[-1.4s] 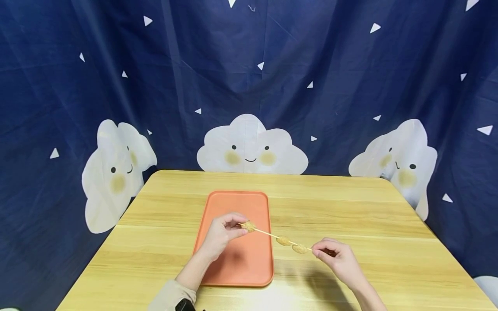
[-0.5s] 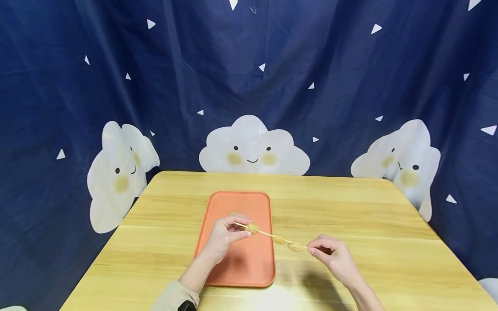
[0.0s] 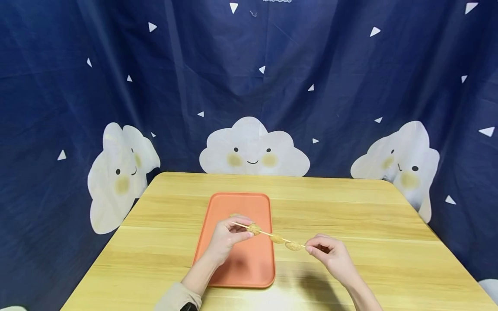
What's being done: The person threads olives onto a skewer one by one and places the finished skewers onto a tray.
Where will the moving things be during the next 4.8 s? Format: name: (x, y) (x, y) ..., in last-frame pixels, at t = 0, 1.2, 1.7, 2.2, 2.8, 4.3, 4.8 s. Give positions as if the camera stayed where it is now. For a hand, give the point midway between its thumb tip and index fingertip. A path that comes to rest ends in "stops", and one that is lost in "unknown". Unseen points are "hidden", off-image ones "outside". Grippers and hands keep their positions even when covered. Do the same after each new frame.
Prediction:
wooden skewer with olives: (279, 238) (279, 239) (287, 237) (290, 236) (291, 238) (298, 245) (295, 245)
yellow-green olive: (254, 229) (261, 232) (270, 229) (275, 227) (275, 230) (282, 239) (279, 239)
yellow-green olive: hidden (234, 217) (234, 217) (236, 216) (236, 218) (250, 224) (249, 225)
left hand: (251, 231) (250, 232) (231, 217) (236, 215) (237, 219) (247, 222) (247, 226)
right hand: (306, 250) (306, 252) (315, 252) (318, 252) (318, 254) (328, 259) (324, 259)

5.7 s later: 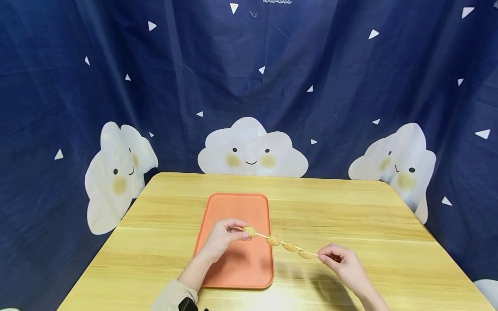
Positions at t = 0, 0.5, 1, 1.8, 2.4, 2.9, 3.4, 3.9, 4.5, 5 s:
wooden skewer with olives: (289, 246) (285, 246) (284, 245) (278, 251) (271, 251) (260, 245) (258, 241) (252, 233) (245, 237) (238, 241)
yellow-green olive: (273, 241) (270, 240) (269, 240) (262, 244) (255, 236) (249, 224) (248, 219) (245, 214) (245, 217) (238, 220)
yellow-green olive: (249, 231) (249, 231) (251, 233) (247, 237) (244, 224) (242, 211) (243, 207) (242, 203) (244, 206) (238, 210)
left hand: (247, 232) (247, 233) (248, 234) (244, 237) (238, 219) (226, 216) (195, 237) (196, 261) stops
right hand: (318, 259) (315, 257) (314, 256) (304, 263) (290, 276) (269, 274) (266, 266) (256, 256) (242, 254) (233, 257)

